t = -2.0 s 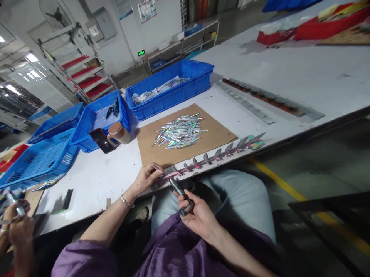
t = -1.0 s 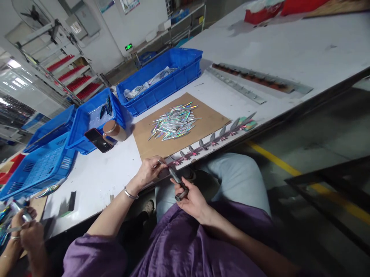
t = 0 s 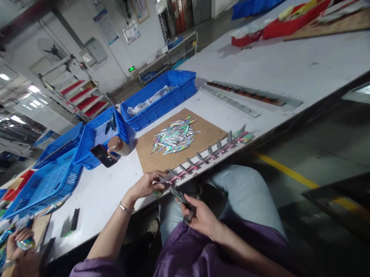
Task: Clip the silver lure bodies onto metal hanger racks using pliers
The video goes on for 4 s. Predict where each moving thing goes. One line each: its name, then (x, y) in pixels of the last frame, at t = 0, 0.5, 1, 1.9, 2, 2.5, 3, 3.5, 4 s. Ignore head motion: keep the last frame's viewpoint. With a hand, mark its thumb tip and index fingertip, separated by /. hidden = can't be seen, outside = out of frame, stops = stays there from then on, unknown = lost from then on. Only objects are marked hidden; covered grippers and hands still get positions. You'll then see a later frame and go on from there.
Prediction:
metal pliers: (183, 202) (191, 207) (186, 199) (172, 201) (173, 202) (173, 205) (171, 194) (178, 198) (176, 203)
single silver lure body: hidden (153, 145) (143, 163) (149, 184) (149, 184) (150, 180) (155, 181) stops
left hand: (165, 184)/(166, 179) (153, 151)/(151, 153) (147, 166)/(146, 166) (153, 184)/(155, 185) (154, 184)/(156, 185) (154, 183)/(156, 184) (158, 184)/(159, 186) (160, 186)/(160, 188) (160, 188)/(159, 187)
right hand: (182, 194)/(181, 199) (189, 200)/(190, 207) (183, 196)/(186, 204) (171, 206)/(170, 198) (171, 204)/(170, 201) (172, 198)/(172, 204) (171, 207)/(169, 198) (176, 198)/(174, 197) (170, 202)/(173, 201)

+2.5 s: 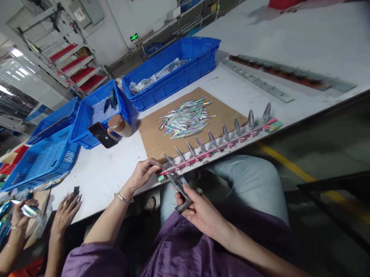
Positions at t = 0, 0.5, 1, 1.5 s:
metal pliers: (180, 192) (176, 180) (184, 184) (182, 189)
single silver lure body: (155, 165) (161, 165) stops
left hand: (161, 167)/(161, 169) (165, 169)/(165, 171) (167, 171)/(166, 173) (167, 173)/(165, 172)
right hand: (181, 184)/(179, 190) (176, 192)/(173, 183) (182, 184)/(180, 183) (175, 188)/(178, 186)

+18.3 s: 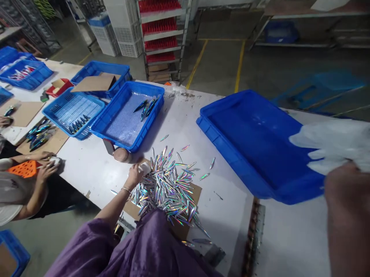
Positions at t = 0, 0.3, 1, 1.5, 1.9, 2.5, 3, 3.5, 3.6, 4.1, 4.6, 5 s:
grey metal hanger rack: hidden hidden hidden hidden hidden hidden hidden hidden hidden hidden (139, 226) (143, 232)
small white paper piece: (145, 167) (146, 170) (136, 196) (154, 163) (158, 183) (158, 183) (140, 191) (123, 199) (127, 201) (110, 234) (123, 244) (125, 236)
pile of silver lure bodies: (166, 189) (166, 189) (166, 189) (162, 195) (170, 188) (171, 188) (167, 194) (165, 193) (165, 193) (167, 194) (164, 191) (164, 191)
left hand: (142, 172)/(140, 165) (145, 172)/(144, 167) (135, 194)/(135, 195) (152, 161)/(155, 156) (157, 180)/(162, 180) (157, 180)/(162, 177) unknown

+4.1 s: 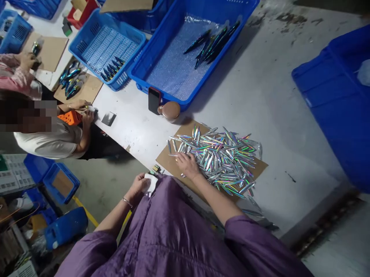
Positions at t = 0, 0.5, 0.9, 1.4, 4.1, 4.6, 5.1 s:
grey metal hanger rack: hidden (170, 181) (175, 187) (194, 196) stops
small white paper piece: (150, 183) (159, 192) (164, 187) (172, 180) (182, 146) (187, 140) (184, 139)
left hand: (151, 180)/(150, 179) (157, 192)/(158, 191) (159, 184)/(159, 186) (171, 177)/(169, 177) (179, 152)/(183, 149) (186, 139)/(185, 140) (183, 146)/(177, 138)
right hand: (178, 163)/(173, 158) (163, 173)/(160, 172) (171, 184)/(167, 181) (229, 210)/(228, 198) (241, 197)/(245, 195) (238, 193)/(242, 188) (238, 189)/(236, 188)

